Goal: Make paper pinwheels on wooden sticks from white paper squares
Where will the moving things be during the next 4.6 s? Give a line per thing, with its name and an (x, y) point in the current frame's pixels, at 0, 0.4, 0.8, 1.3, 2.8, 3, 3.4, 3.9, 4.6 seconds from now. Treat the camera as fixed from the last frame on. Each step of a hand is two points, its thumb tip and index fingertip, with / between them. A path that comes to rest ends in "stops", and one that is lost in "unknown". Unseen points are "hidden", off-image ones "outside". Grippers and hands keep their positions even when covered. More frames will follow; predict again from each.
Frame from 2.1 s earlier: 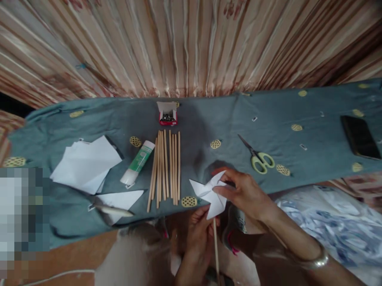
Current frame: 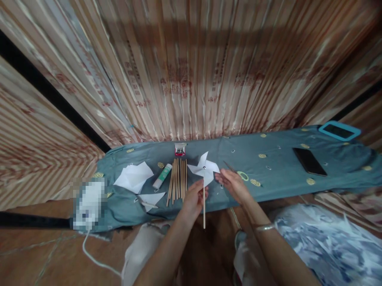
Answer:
white paper pinwheel on a wooden stick: (204, 172) (202, 164) (206, 161) (210, 158) (217, 162) stops
left hand: (207, 181)/(204, 180) (204, 173)/(203, 172) (209, 171)/(207, 172) (212, 175)/(209, 176) (216, 179)/(213, 178) stops
right hand: (220, 170)/(217, 174) (203, 191)/(203, 195) (205, 185)/(206, 191) (211, 181)/(213, 187) (220, 171)/(220, 176) (217, 172)/(219, 178) (236, 164)/(234, 171) (230, 167)/(231, 171) (222, 170)/(225, 175)

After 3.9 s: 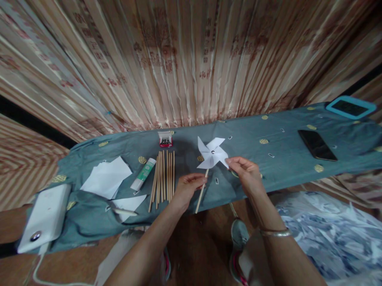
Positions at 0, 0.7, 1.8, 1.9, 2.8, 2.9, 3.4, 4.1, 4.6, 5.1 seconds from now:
right hand: (225, 160)/(227, 165) (216, 166)/(219, 171) (230, 158)/(231, 160) (230, 158)/(231, 162) (223, 164)/(224, 167) (222, 164)/(224, 167) (215, 167)/(217, 172) (232, 158)/(232, 167) (229, 159)/(230, 161) (223, 163)/(225, 167)

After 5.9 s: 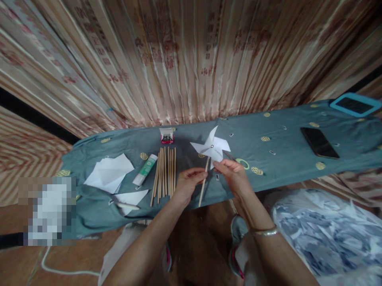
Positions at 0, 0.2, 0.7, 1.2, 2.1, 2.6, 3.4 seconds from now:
white paper pinwheel on a wooden stick: (212, 150) (212, 150) (208, 149) (212, 152) (209, 149) (210, 150) (196, 145)
left hand: (211, 173)/(206, 172) (211, 174)/(207, 172) (207, 173)/(204, 171) (210, 176)/(207, 174) (209, 174)/(205, 172) (209, 173)/(205, 172) (200, 169)/(197, 168)
right hand: (214, 163)/(216, 170) (211, 163)/(214, 170) (238, 151)/(236, 159) (227, 155)/(228, 157) (214, 163)/(216, 169) (215, 162)/(216, 168) (197, 176)/(198, 179)

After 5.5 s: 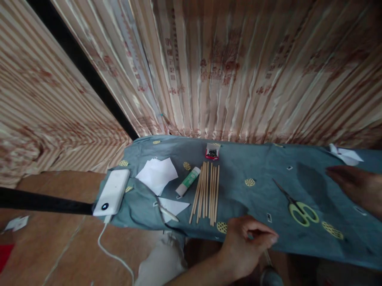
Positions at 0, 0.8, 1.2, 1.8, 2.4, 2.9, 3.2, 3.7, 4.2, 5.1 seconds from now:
white paper square: (159, 174) (159, 174) (158, 170) (150, 170) (246, 206) (270, 205) (259, 201) (259, 213) (252, 207) (246, 205)
left hand: (277, 238)/(283, 240) (168, 183)/(169, 171) (167, 182)/(169, 175) (159, 176)/(164, 175) (229, 191)/(226, 191) (260, 201)/(256, 191) (255, 205)/(231, 180) (252, 229)/(252, 221) (241, 212)/(245, 203) (251, 243)/(256, 221)
right hand: (323, 170)/(324, 176) (225, 197)/(227, 185) (226, 197)/(228, 185) (226, 197)/(228, 185) (291, 208)/(266, 194) (288, 204)/(286, 193) (272, 223)/(263, 209) (272, 232)/(260, 225) (261, 207)/(256, 207) (253, 200)/(251, 203)

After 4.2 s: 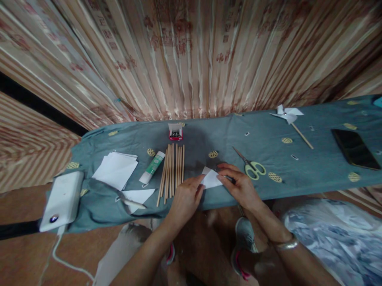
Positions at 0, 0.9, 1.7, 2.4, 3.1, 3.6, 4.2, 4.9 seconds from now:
white paper square: (210, 179) (206, 178) (209, 177) (205, 184) (209, 182) (212, 184) (220, 180) (222, 180)
left hand: (202, 186)/(206, 176) (213, 208)/(216, 189) (213, 207)/(216, 191) (196, 217)/(204, 202) (198, 219)/(204, 203) (198, 216)/(206, 200) (206, 206)/(211, 188) (209, 193)/(211, 171)
right hand: (218, 176)/(215, 178) (213, 172)/(212, 174) (215, 179)/(217, 166) (230, 178)/(225, 170) (225, 181)/(221, 175) (226, 183)/(227, 185) (233, 185)/(233, 187) (234, 182)/(228, 181)

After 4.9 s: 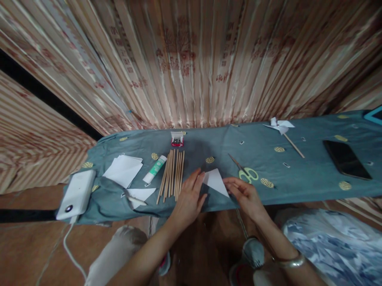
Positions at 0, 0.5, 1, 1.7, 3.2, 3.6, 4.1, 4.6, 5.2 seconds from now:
white paper square: (215, 181) (216, 183) (212, 189) (211, 187) (209, 185) (210, 185) (209, 186) (208, 188) (207, 188)
left hand: (204, 193)/(206, 173) (210, 189)/(214, 189) (208, 202)/(209, 199) (206, 199)/(209, 184) (211, 210)/(213, 192) (210, 211)/(212, 192) (201, 213)/(206, 195) (189, 221)/(197, 201) (189, 222)/(198, 201)
right hand: (226, 183)/(222, 183) (226, 195)/(219, 188) (223, 197)/(218, 196) (218, 187)/(219, 190) (217, 185)/(219, 188) (214, 190)/(219, 188) (221, 189)/(222, 187) (230, 188)/(224, 187) (222, 188)/(220, 188)

